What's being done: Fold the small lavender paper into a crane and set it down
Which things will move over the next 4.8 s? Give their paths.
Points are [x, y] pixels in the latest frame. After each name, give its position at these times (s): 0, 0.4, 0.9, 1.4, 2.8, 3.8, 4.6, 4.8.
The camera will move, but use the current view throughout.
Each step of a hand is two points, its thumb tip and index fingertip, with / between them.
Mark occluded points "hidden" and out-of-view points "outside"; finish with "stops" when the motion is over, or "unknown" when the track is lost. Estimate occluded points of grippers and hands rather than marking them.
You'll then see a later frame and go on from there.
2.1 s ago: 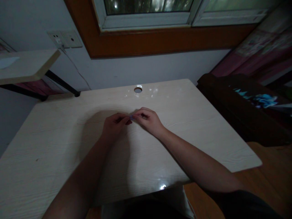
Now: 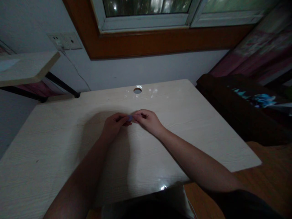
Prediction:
left hand: [129, 117]/[128, 118] [127, 115]/[125, 115] [128, 116]/[126, 116] [125, 115]/[123, 112] [128, 119]/[128, 121] [129, 117]/[128, 118] [127, 116]/[130, 116] [128, 117]/[132, 116]

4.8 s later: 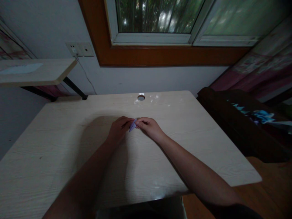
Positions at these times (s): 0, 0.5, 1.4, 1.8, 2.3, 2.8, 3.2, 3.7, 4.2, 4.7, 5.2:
small lavender folded paper: [133, 125] [134, 125] [135, 125] [135, 125] [135, 124] [137, 122] [139, 120] [136, 123] [134, 126] [136, 123] [135, 122]
left hand: [132, 122]/[135, 121] [134, 124]/[136, 121] [136, 126]/[133, 120] [136, 127]/[134, 120] [137, 126]/[133, 120] [136, 125]/[132, 120] [134, 124]/[130, 118] [136, 126]/[134, 124] [134, 125]/[135, 128] [134, 125]/[134, 128] [133, 125]/[133, 125]
right hand: [136, 123]/[135, 125] [136, 122]/[135, 125] [137, 122]/[138, 124] [137, 122]/[137, 125] [137, 122]/[138, 125] [141, 118]/[143, 123] [144, 115]/[146, 120] [139, 119]/[140, 123] [137, 122]/[134, 124] [139, 120]/[138, 122] [139, 119]/[138, 119]

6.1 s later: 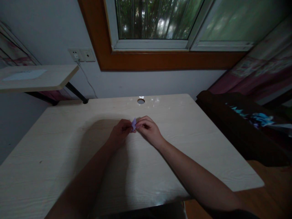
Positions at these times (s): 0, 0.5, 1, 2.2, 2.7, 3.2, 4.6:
small lavender folded paper: [134, 125] [134, 124] [134, 125] [133, 128] [133, 129] [133, 132] [135, 129]
left hand: [132, 128]/[130, 126] [133, 128]/[130, 123] [133, 129]/[131, 119] [134, 130]/[133, 122] [134, 130]/[131, 128] [134, 132]/[131, 128] [135, 131]/[135, 133]

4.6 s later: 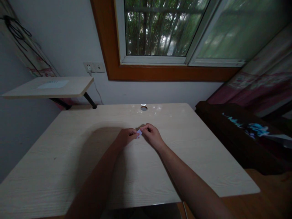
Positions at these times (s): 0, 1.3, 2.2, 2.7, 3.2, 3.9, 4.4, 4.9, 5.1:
left hand: [139, 135]/[138, 137] [136, 130]/[136, 135] [135, 131]/[135, 133] [135, 130]/[135, 132] [134, 129]/[135, 131] [135, 130]/[135, 134] stops
right hand: [141, 129]/[142, 131] [140, 130]/[140, 131] [137, 134]/[137, 135] [137, 133]/[137, 135] [137, 133]/[137, 135] [140, 129]/[140, 130] stops

